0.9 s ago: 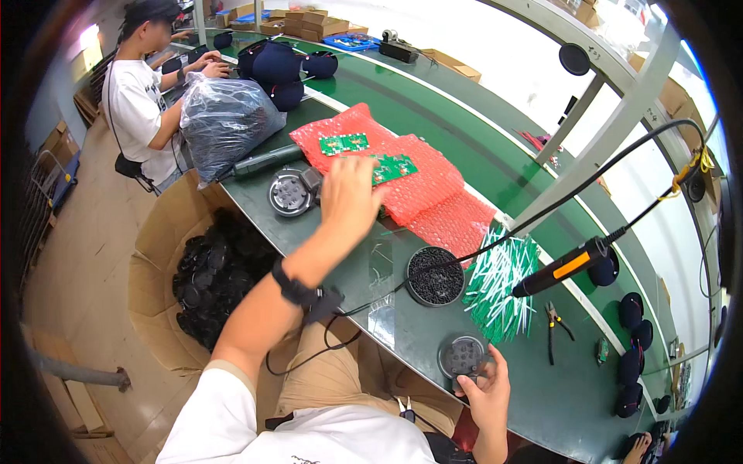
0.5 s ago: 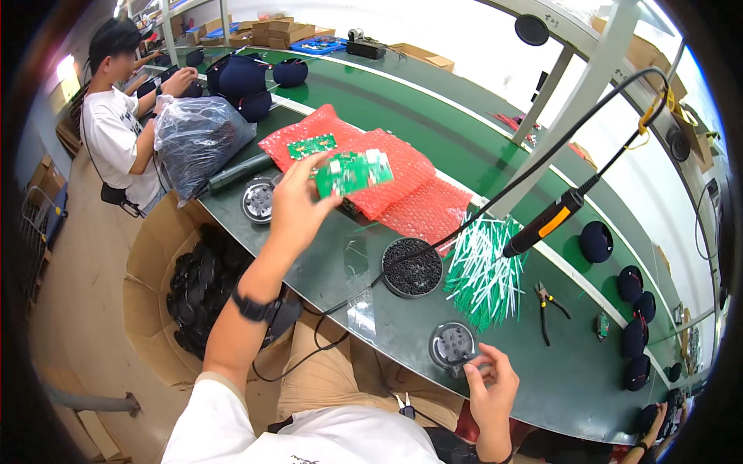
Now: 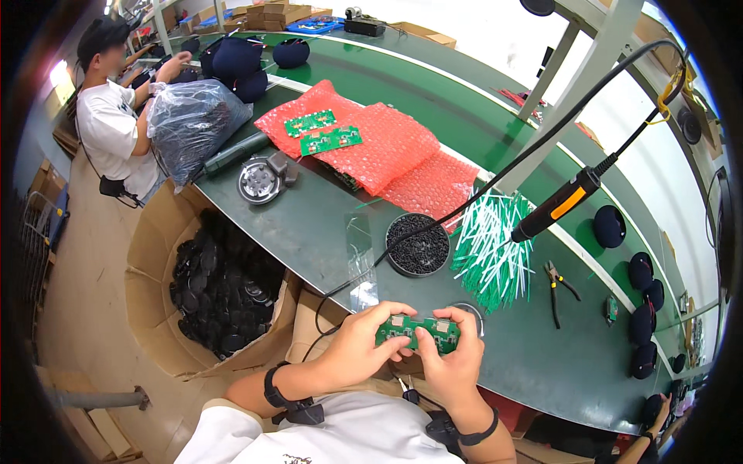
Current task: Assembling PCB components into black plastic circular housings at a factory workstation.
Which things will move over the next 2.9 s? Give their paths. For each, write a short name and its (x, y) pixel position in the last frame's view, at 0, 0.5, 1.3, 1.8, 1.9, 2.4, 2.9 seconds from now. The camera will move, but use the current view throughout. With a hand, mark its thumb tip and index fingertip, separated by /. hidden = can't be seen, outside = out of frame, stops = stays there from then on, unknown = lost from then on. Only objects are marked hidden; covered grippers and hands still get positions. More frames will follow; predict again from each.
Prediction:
green circuit board: (438, 335) (451, 342) (483, 341) (478, 343) (476, 337) (458, 341) (462, 332)
green circuit board: (397, 332) (407, 335) (325, 204) stops
black circular plastic housing: (464, 318) (464, 318) (464, 318) (464, 325) (463, 326) (462, 333) (472, 333)
left hand: (407, 346)/(416, 316) (412, 339)/(426, 315) (438, 364)/(452, 305) (461, 354)/(474, 311) (469, 348)/(476, 314) (434, 375)/(458, 328) (450, 351)/(460, 324)
right hand: (418, 331)/(437, 312) (433, 342)/(451, 323) (473, 350)/(494, 323) (479, 347)/(487, 320) (476, 347)/(486, 319) (467, 345)/(469, 325) (461, 361)/(470, 331)

